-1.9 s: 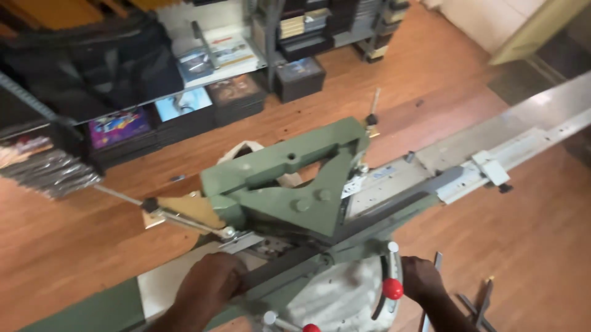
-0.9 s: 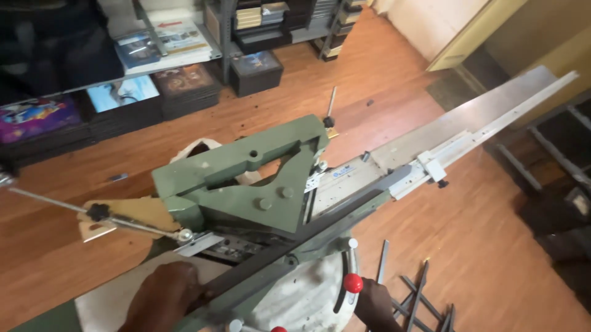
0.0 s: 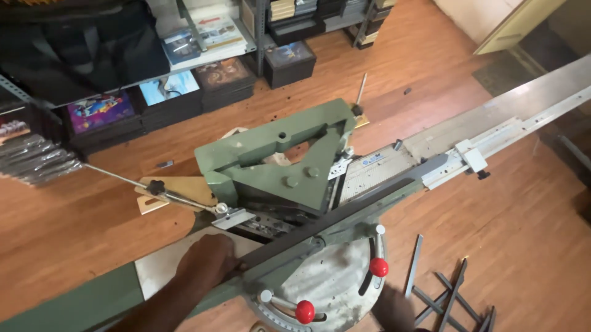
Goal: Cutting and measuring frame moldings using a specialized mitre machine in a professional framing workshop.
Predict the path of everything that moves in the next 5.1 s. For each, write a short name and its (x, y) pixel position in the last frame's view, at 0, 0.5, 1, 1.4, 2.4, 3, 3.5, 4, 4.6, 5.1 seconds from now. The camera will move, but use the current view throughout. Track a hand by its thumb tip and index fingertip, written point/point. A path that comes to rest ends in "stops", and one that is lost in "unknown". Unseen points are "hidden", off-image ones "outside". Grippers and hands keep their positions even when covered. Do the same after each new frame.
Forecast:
long dark frame molding: (300, 235) (304, 234) (301, 238) (296, 237) (293, 247) (287, 246) (280, 250) (268, 249) (263, 248) (259, 247)
short dark molding piece: hidden hidden hidden hidden hidden hidden (380, 197) (380, 197) (363, 194) (442, 204)
lever with red knob: (392, 304) (391, 308) (399, 286) (384, 313) (403, 261) (403, 274) (404, 264) (385, 301) (385, 310) (385, 310)
green triangular cutter head: (286, 161) (285, 167) (286, 173) (281, 163) (288, 182) (291, 173) (292, 180) (285, 151) stops
left hand: (246, 268)/(224, 265) (245, 268)/(226, 261) (242, 269)/(226, 265) (244, 268)/(225, 264) (237, 269)/(227, 272) (239, 263)/(226, 260) (237, 272)/(226, 271) (234, 262)/(221, 260) unknown
right hand: (379, 303)/(384, 302) (374, 330)/(381, 328) (378, 281)/(383, 280) (381, 278)/(388, 278) (385, 261)/(385, 255) (383, 276)/(387, 273) (385, 263)/(388, 259) (376, 308)/(380, 306) (385, 190)/(377, 182) (485, 240)/(483, 235)

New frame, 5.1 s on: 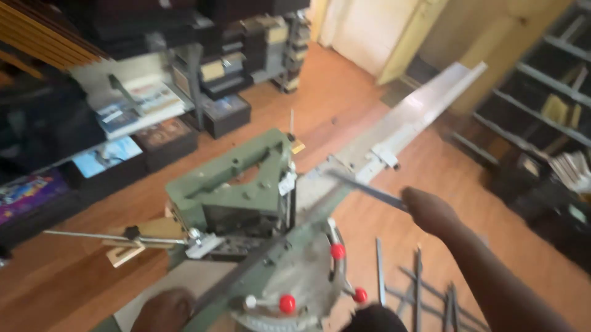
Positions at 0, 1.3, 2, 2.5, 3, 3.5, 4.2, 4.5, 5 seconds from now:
long dark frame molding: (235, 275) (267, 245) (272, 238) (276, 239) (274, 243) (268, 249) (258, 259) (256, 262) (243, 274)
short dark molding piece: (374, 193) (421, 297) stops
lever with red knob: (360, 295) (360, 295) (360, 295) (356, 296) (362, 278) (360, 279) (363, 272) (358, 302) (359, 247)
green triangular cutter head: (238, 183) (238, 183) (238, 183) (238, 183) (241, 192) (241, 196) (244, 200) (239, 192) (246, 206)
left hand: (190, 303)/(194, 303) (206, 307)/(212, 296) (196, 297)/(197, 292) (202, 299)/(203, 296) (208, 301)/(202, 299) stops

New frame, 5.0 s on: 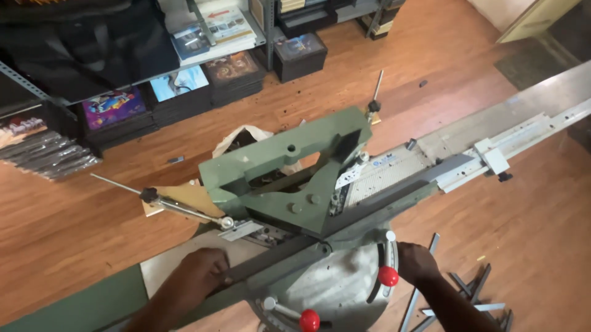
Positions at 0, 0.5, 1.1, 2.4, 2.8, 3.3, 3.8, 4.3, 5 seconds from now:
long dark frame molding: (272, 258) (271, 255) (258, 257) hidden (308, 216) (303, 232) (303, 237) (292, 248) (285, 247)
short dark molding piece: (399, 191) (399, 191) (391, 187) outside outside stops
lever with red knob: (415, 260) (396, 319) (395, 317) (395, 317) (395, 317) (395, 321) (402, 303) (400, 312) (409, 284)
green triangular cutter head: (294, 180) (292, 156) (287, 151) (287, 151) (287, 151) (287, 151) (287, 159) (286, 170) (288, 170)
left hand: (228, 279)/(222, 274) (227, 274)/(222, 272) (210, 280)/(203, 274) unknown
right hand: (390, 261)/(392, 254) (383, 292)/(388, 282) (412, 187)/(402, 172) outside outside outside/(389, 311) (386, 292)/(389, 292) (386, 297)/(388, 295) (388, 277)/(392, 274)

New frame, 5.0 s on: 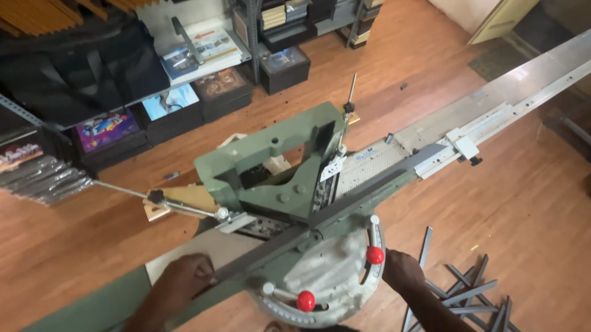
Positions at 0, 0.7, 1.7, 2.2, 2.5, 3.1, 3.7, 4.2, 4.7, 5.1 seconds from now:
long dark frame molding: (282, 242) (280, 245) (265, 253) (260, 255) (253, 252) (261, 252) (288, 231) (312, 222) (310, 221) (299, 227)
short dark molding piece: hidden (378, 184) (378, 184) (378, 184) (370, 181) (430, 176) (433, 280) stops
lever with red knob: (401, 269) (402, 259) (402, 268) (391, 307) (391, 307) (391, 307) (391, 307) (391, 307) (391, 307) (391, 301)
green triangular cutter head: (279, 171) (280, 176) (278, 173) (273, 156) stops
left hand: (215, 282)/(207, 281) (215, 285)/(207, 283) (216, 282)/(208, 279) (214, 280)/(211, 276) (212, 279)/(208, 269) (217, 274)/(220, 269) (236, 248)/(240, 231) (238, 253)/(239, 241) (220, 269)/(221, 264) (219, 272)/(229, 256)
right hand: (381, 264)/(385, 261) (382, 256)/(386, 253) (382, 259)/(385, 257) (398, 252)/(399, 235) (390, 169)/(379, 166) (463, 193)/(456, 191) outside unknown

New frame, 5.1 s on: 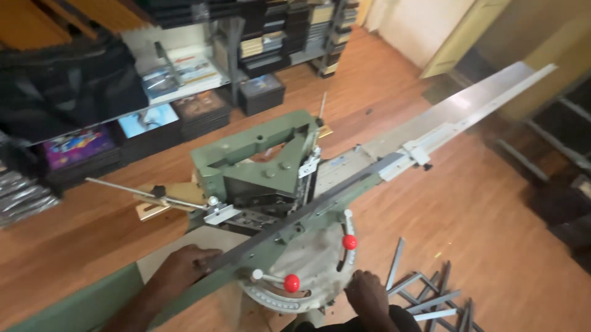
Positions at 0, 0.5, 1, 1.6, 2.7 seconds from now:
long dark frame molding: (282, 224) (276, 230) (270, 233) (268, 238) (248, 256)
lever with red knob: (365, 289) (370, 264) (363, 293) (371, 274) (376, 254)
green triangular cutter head: (261, 155) (264, 165) (262, 161) (263, 171) (267, 171)
left hand: (206, 269)/(216, 253) (208, 273)/(221, 259) (208, 274)/(221, 255) (207, 274)/(221, 255) (206, 283)/(220, 263)
right hand: (345, 290)/(352, 279) (351, 262)/(352, 258) (351, 302)/(353, 298) (353, 266)/(355, 264) (354, 256)/(358, 250)

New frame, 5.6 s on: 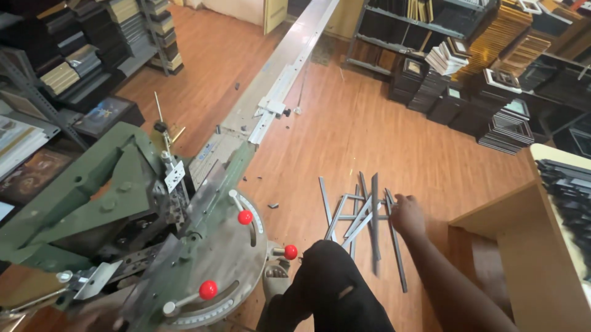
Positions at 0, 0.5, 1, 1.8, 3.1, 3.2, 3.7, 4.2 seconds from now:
long dark frame molding: (152, 275) (194, 226) (191, 230) (187, 234) (182, 255) (172, 267) (169, 282) (160, 287)
lever with red knob: (291, 252) (291, 252) (291, 252) (293, 232) (293, 229) (296, 250) (283, 205) (298, 245)
green triangular cutter head: (88, 189) (88, 189) (88, 189) (117, 201) (127, 212) (117, 207) (135, 215) (113, 206)
left hand: (139, 305)/(145, 289) (148, 297)/(152, 287) (141, 328)/(145, 320) (138, 325)/(132, 327) (139, 327)/(128, 331) stops

